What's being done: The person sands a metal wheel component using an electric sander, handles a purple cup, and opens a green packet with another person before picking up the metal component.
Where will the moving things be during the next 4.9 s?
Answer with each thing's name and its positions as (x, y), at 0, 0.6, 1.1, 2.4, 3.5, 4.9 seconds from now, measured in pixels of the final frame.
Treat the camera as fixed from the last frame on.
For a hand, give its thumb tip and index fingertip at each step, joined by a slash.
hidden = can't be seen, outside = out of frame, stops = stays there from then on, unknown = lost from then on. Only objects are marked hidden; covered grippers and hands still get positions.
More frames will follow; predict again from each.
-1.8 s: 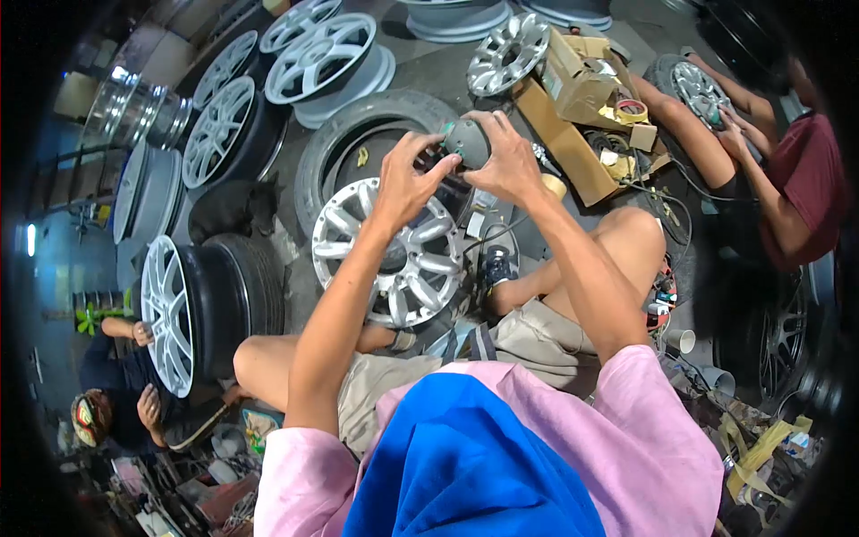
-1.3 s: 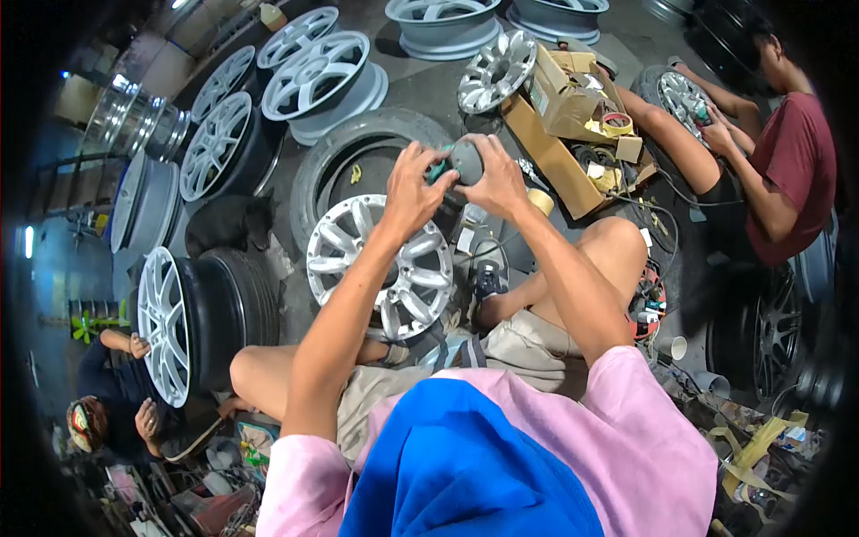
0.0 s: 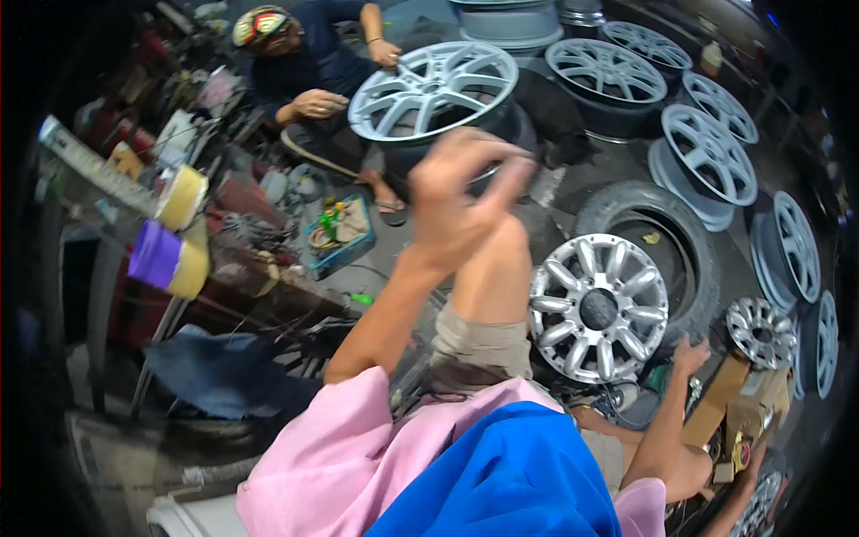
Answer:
purple plastic cup: (156, 255) (154, 256) (150, 252) outside hidden hidden
left hand: (520, 167)/(516, 160) (163, 241)/(138, 267) (159, 240)/(140, 258) (374, 507)/(205, 510) unknown
right hand: (687, 334)/(703, 334) (692, 316)/(704, 319) (716, 303)/(724, 303) (686, 329)/(694, 321) (674, 334)/(684, 327) (674, 336)/(683, 329)

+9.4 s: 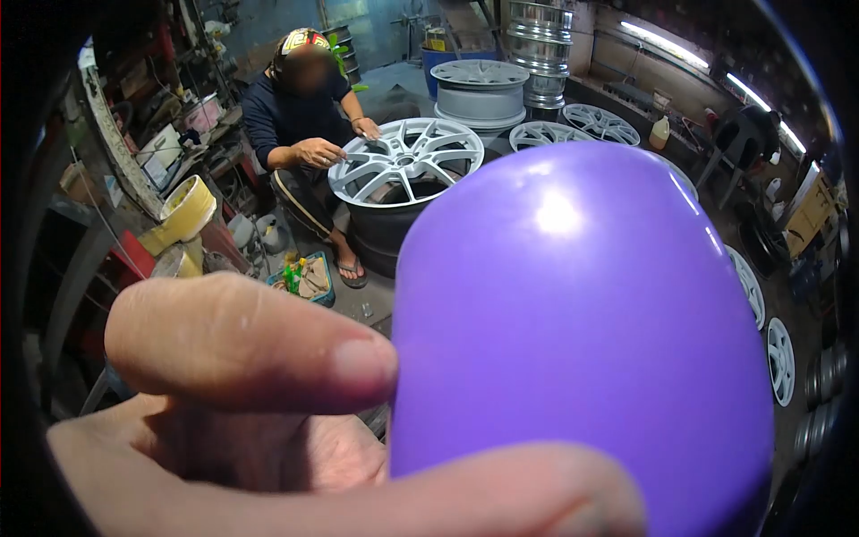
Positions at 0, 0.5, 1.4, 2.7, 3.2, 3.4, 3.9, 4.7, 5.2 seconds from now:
right hand: (620, 377)/(628, 369) (620, 376)/(628, 369) (594, 382)/(604, 376) (516, 401)/(527, 383) (517, 393)/(529, 382) (519, 392)/(530, 380) (522, 393)/(532, 384) (570, 367)/(578, 365) (578, 377)/(584, 372)

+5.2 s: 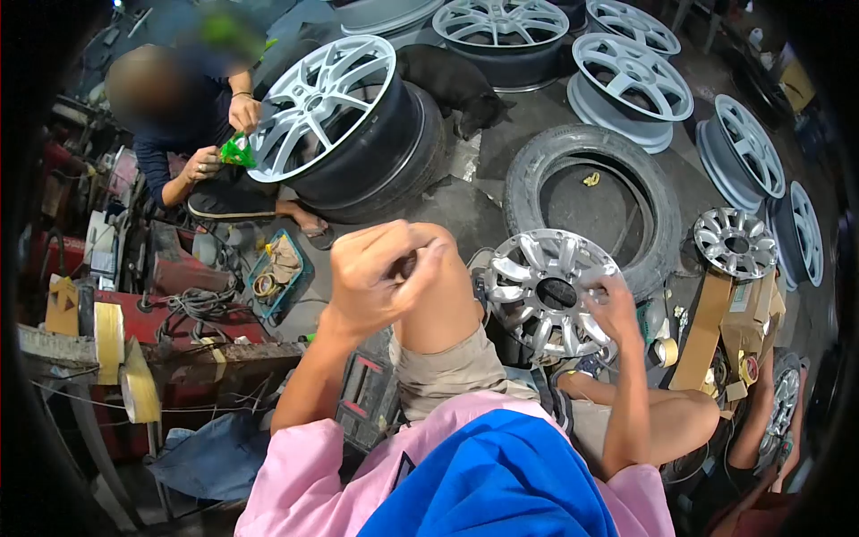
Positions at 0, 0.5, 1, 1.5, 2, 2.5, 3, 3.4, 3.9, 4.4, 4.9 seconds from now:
green snack packet: (238, 152) (238, 152) (238, 152) (238, 152) (238, 152) (241, 215) (244, 211) (245, 214) (257, 215) stops
left hand: (425, 239)/(428, 241) (497, 196)/(491, 192) (275, 222)/(273, 221) (297, 242)/(279, 227) (273, 220)/(271, 226) (268, 229)/(269, 227) (271, 227)/(266, 229) (271, 228)/(263, 220) (268, 225)/(263, 218) (259, 222)/(256, 218) (262, 227)/(256, 225)
right hand: (588, 297)/(596, 288) (709, 305)/(717, 297) (689, 303)/(697, 295) (599, 242)/(605, 228) (287, 200)/(312, 200) (290, 194)/(290, 209) (271, 201)/(270, 211) (271, 207)/(268, 218) (280, 204)/(277, 218) stops

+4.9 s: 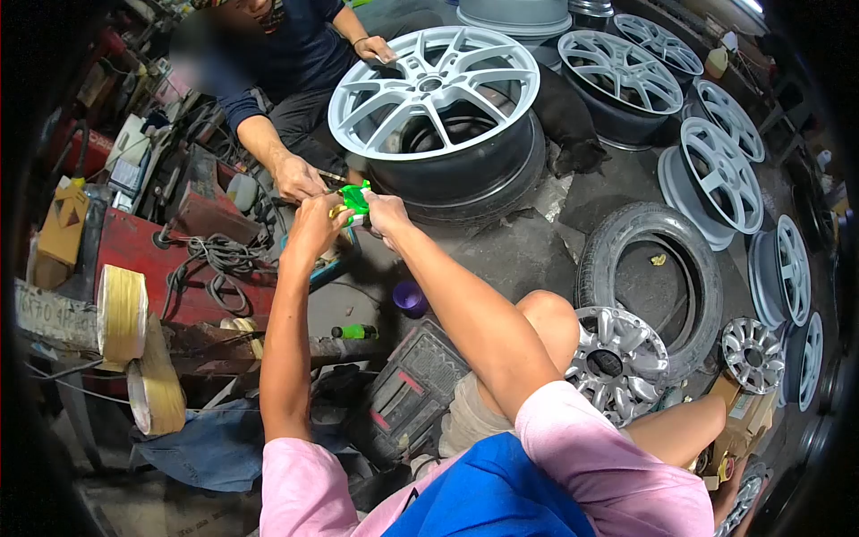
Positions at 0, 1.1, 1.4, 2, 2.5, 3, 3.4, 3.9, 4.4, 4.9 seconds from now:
green snack packet: (354, 200) (356, 68) (356, 68) (356, 68) (356, 68) (356, 68) (356, 68) (356, 68) (356, 68) hidden
yellow snack pieces: (337, 212) (525, 431) (549, 528) outside outside (549, 434) (582, 417) (575, 424) hidden hidden
left hand: (348, 210)/(340, 204) outside unknown
right hand: (365, 191)/(359, 205) (403, 188)/(405, 197) (457, 225)/(465, 221) (461, 312)/(456, 304) (722, 374)/(707, 360) (563, 395)/(550, 388) (608, 398)/(568, 401) (649, 437)/(597, 407) (618, 422)/(575, 403) (638, 390)/(646, 377)

